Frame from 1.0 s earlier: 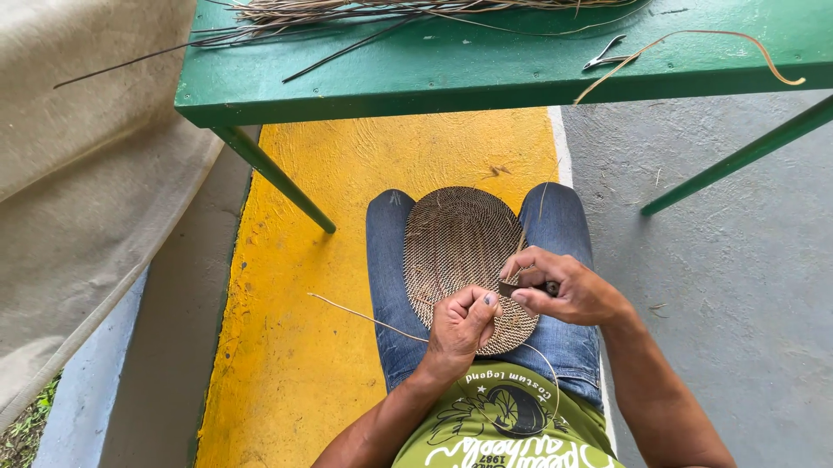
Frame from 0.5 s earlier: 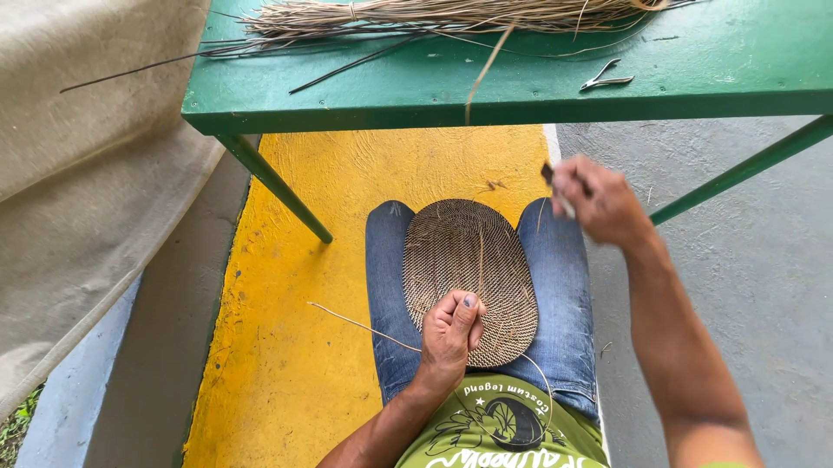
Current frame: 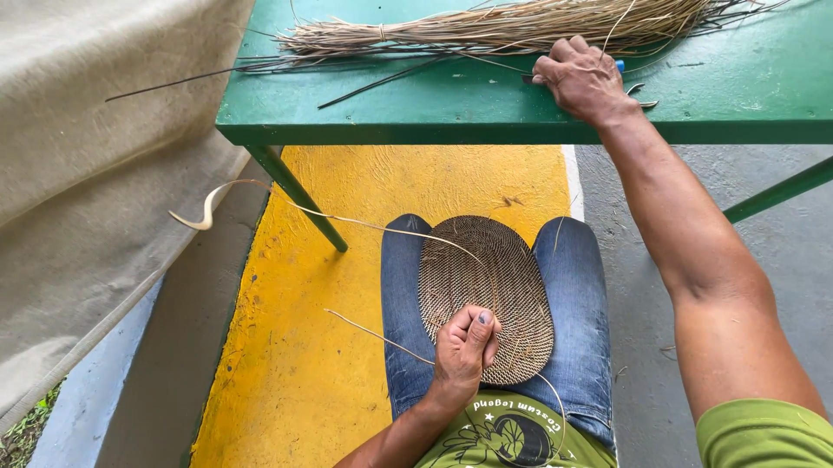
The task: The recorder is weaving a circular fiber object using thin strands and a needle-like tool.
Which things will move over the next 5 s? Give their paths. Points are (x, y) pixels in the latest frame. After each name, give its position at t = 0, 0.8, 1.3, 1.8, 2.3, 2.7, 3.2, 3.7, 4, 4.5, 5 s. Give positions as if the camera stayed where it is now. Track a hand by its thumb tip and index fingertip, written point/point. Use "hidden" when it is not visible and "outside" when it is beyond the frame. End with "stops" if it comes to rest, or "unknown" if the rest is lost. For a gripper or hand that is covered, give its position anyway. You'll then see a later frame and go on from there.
round woven fiber mat: (485, 298) (495, 291) (552, 277) (549, 254) (543, 254) (542, 260) (542, 252) (541, 263) (541, 262) (537, 257) (539, 248)
small knife with brown and white handle: (541, 79) (597, 89) stops
blue-handled awl: (617, 66) hidden hidden hidden (686, 327) (698, 333) (714, 340) (765, 381) (697, 328) hidden hidden
long pale fiber strand: (319, 214) (251, 197) (584, 272) (718, 204) (658, 283) (703, 159) (718, 313) (731, 342) (588, 321) outside (738, 186)
left hand: (486, 316)/(498, 330) (504, 284)/(516, 297) (536, 266)/(543, 254) (582, 239)/(587, 227) (589, 237)/(593, 230) (598, 247)/(603, 238) (599, 246)/(601, 242) (594, 261)/(598, 251) (585, 267)/(588, 258) (588, 255)/(596, 246) (593, 232)/(594, 227)
right hand: (539, 74)/(541, 75) (532, 357)/(524, 323) (596, 295)/(597, 280) (606, 264)/(628, 243) (699, 305)/(708, 307) (630, 274)/(640, 257) (784, 337)/(791, 347) outside (762, 298)/(723, 283) (606, 276)/(616, 258) (628, 216)/(634, 217)

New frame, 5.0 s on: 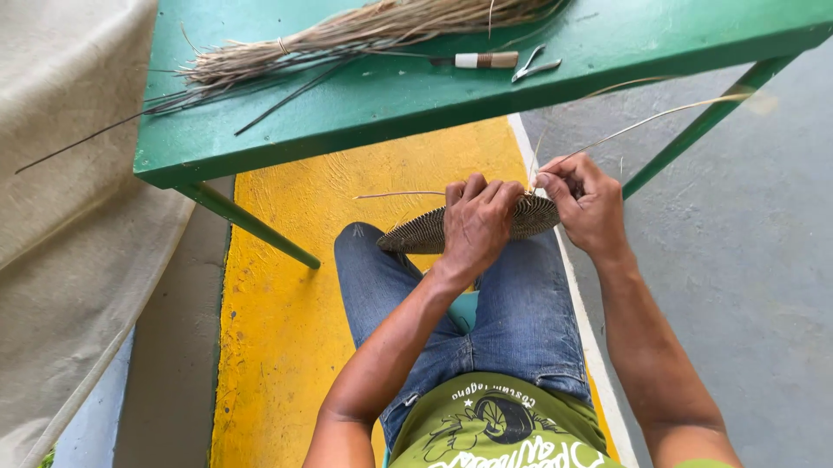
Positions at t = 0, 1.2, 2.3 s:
blue-handled awl: hidden (691, 315) (580, 246)
long pale fiber strand: (631, 127) (571, 338) (617, 166)
left hand: (518, 199)/(518, 194) (521, 176)/(521, 174) (512, 207)/(517, 194)
right hand: (544, 176)/(550, 176) (634, 231)/(631, 233) (537, 189)/(532, 187)

